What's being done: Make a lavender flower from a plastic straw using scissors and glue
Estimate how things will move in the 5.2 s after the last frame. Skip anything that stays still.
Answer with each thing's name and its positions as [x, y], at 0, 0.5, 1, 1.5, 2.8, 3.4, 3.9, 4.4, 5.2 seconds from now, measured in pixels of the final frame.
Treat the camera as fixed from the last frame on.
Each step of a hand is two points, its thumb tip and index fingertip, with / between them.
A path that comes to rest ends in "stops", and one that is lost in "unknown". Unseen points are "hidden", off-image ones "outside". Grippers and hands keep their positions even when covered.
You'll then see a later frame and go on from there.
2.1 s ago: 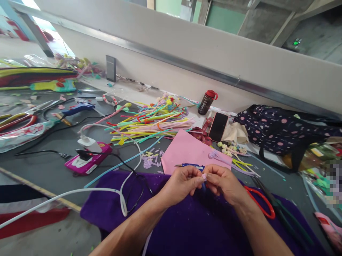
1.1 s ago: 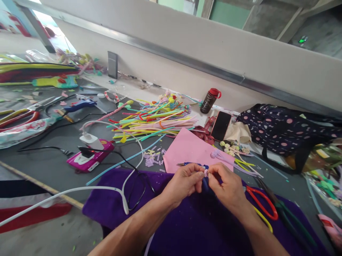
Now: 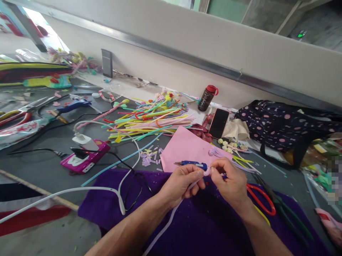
long lavender pipe cleaner stem: [175, 210] [172, 209] [174, 207] [173, 207] [169, 206] [168, 211] [173, 213] [172, 219] [170, 220]
left hand: [204, 171]/[203, 178] [200, 168]/[198, 177] [203, 175]/[200, 176] [202, 176]/[200, 168] [196, 168]/[196, 175] [200, 177]/[198, 179] [202, 172]/[198, 176] [195, 173]/[196, 174] [197, 177]/[197, 180]
right hand: [214, 169]/[212, 170] [205, 173]/[200, 171] [207, 172]/[204, 174] [200, 171]/[199, 174] [204, 177]/[199, 172] [200, 180]/[198, 182] [202, 170]/[201, 178] [198, 172]/[201, 183] [198, 172]/[200, 181]

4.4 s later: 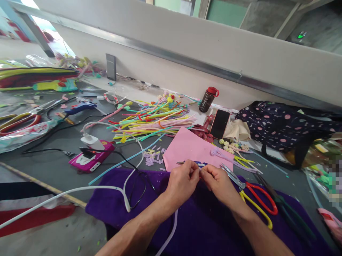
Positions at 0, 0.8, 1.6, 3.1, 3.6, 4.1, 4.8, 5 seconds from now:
long lavender pipe cleaner stem: [176, 215] [174, 217] [169, 222] [199, 205] [209, 207] [221, 210] [238, 217] [202, 174]
left hand: [197, 171]/[198, 173] [199, 175]/[199, 179] [197, 171]/[203, 171] [194, 160]/[199, 168] [204, 171]/[202, 173] [204, 176]/[201, 179] [206, 179]/[200, 183] [205, 174]/[200, 180]
right hand: [200, 170]/[203, 181] [201, 170]/[202, 179] [205, 167]/[200, 169] [201, 172]/[202, 178] [201, 176]/[203, 183] [207, 180]/[207, 186] [207, 178]/[204, 180] [207, 176]/[202, 177]

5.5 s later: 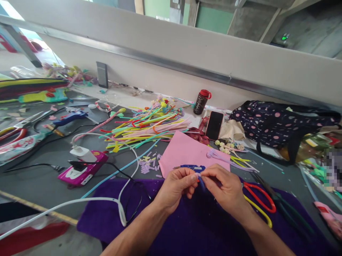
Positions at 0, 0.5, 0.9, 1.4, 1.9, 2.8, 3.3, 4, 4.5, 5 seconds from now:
long lavender pipe cleaner stem: [198, 175] [197, 177] [241, 199] [197, 178] [197, 179] [196, 180] [197, 179] [195, 179] [245, 193] [245, 194]
left hand: [197, 175]/[196, 182] [195, 174]/[194, 180] [197, 175]/[194, 181] [197, 177]/[194, 185] [196, 177]/[194, 186] [200, 181]/[199, 178] [197, 175]/[198, 181] [196, 176]/[193, 182] [195, 187]/[195, 189] [198, 178]/[195, 183]
right hand: [205, 178]/[201, 178] [202, 180]/[197, 179] [202, 180]/[197, 177] [202, 182]/[197, 179] [204, 189]/[194, 185] [200, 179]/[201, 187] [200, 180]/[201, 189] [197, 183]/[198, 189] [200, 187]/[195, 187] [201, 183]/[197, 184]

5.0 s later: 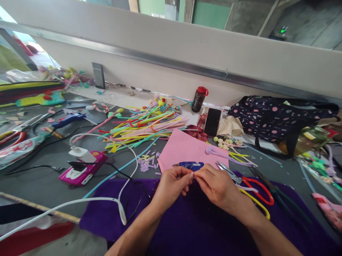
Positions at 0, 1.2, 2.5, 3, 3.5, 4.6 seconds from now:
long lavender pipe cleaner stem: [240, 188] [237, 183] [193, 174] [192, 175] [192, 177] [188, 173]
left hand: [195, 174]/[193, 179] [194, 178]/[191, 182] [193, 176]/[191, 178] [193, 176]/[191, 175] [194, 179]/[192, 179] [183, 166]/[185, 168]
right hand: [199, 179]/[195, 179] [199, 183]/[196, 187] [198, 178]/[191, 178] [196, 177]/[192, 181] [196, 176]/[195, 185] [191, 179]/[186, 185]

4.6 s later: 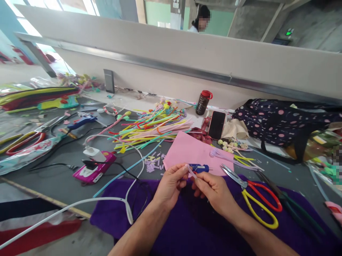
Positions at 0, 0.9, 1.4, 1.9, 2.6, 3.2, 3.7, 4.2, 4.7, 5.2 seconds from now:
long lavender pipe cleaner stem: [193, 174] [191, 213] [194, 211] [194, 212] [206, 192] [194, 215] [180, 221] [174, 223] stops
left hand: [189, 167]/[191, 169] [199, 175]/[196, 167] [208, 181]/[204, 185] [202, 177]/[201, 173] [210, 194]/[205, 199] [190, 187]/[191, 179] [197, 181]/[193, 187] [200, 185]/[195, 190] [196, 182]/[192, 188] [194, 179]/[196, 189]
right hand: [196, 180]/[192, 186] [199, 175]/[197, 178] [206, 170]/[205, 175] [203, 172]/[203, 177] [224, 153]/[224, 158] [204, 172]/[206, 180] [203, 168]/[198, 178] [198, 179]/[198, 186] [198, 177]/[196, 178] [198, 182]/[197, 184]

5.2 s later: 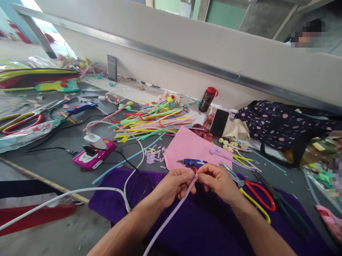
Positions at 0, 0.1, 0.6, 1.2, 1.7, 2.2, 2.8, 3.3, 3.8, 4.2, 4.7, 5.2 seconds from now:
long lavender pipe cleaner stem: [173, 213] [171, 214] [166, 214] [181, 213] [175, 212] [175, 206] [170, 220] [162, 223] [155, 226] [151, 227] [156, 222] [154, 226]
left hand: [195, 173]/[195, 183] [195, 173]/[197, 184] [197, 179]/[192, 187] [198, 176]/[197, 185] [197, 179]/[197, 186] [198, 181]/[192, 188] [197, 185]/[195, 188] [196, 183]/[193, 189] [194, 179]/[192, 185] [189, 189]/[189, 194] [187, 187]/[188, 192] [191, 186]/[189, 191]
right hand: [198, 176]/[197, 179] [197, 177]/[197, 179] [197, 180]/[197, 183] [199, 173]/[197, 176] [197, 180]/[194, 178] [196, 182]/[196, 183] [197, 184]/[195, 184] [197, 185]/[194, 188] [199, 181]/[193, 180] [162, 152]/[159, 153] [153, 153]/[152, 156] [158, 152]/[155, 155]

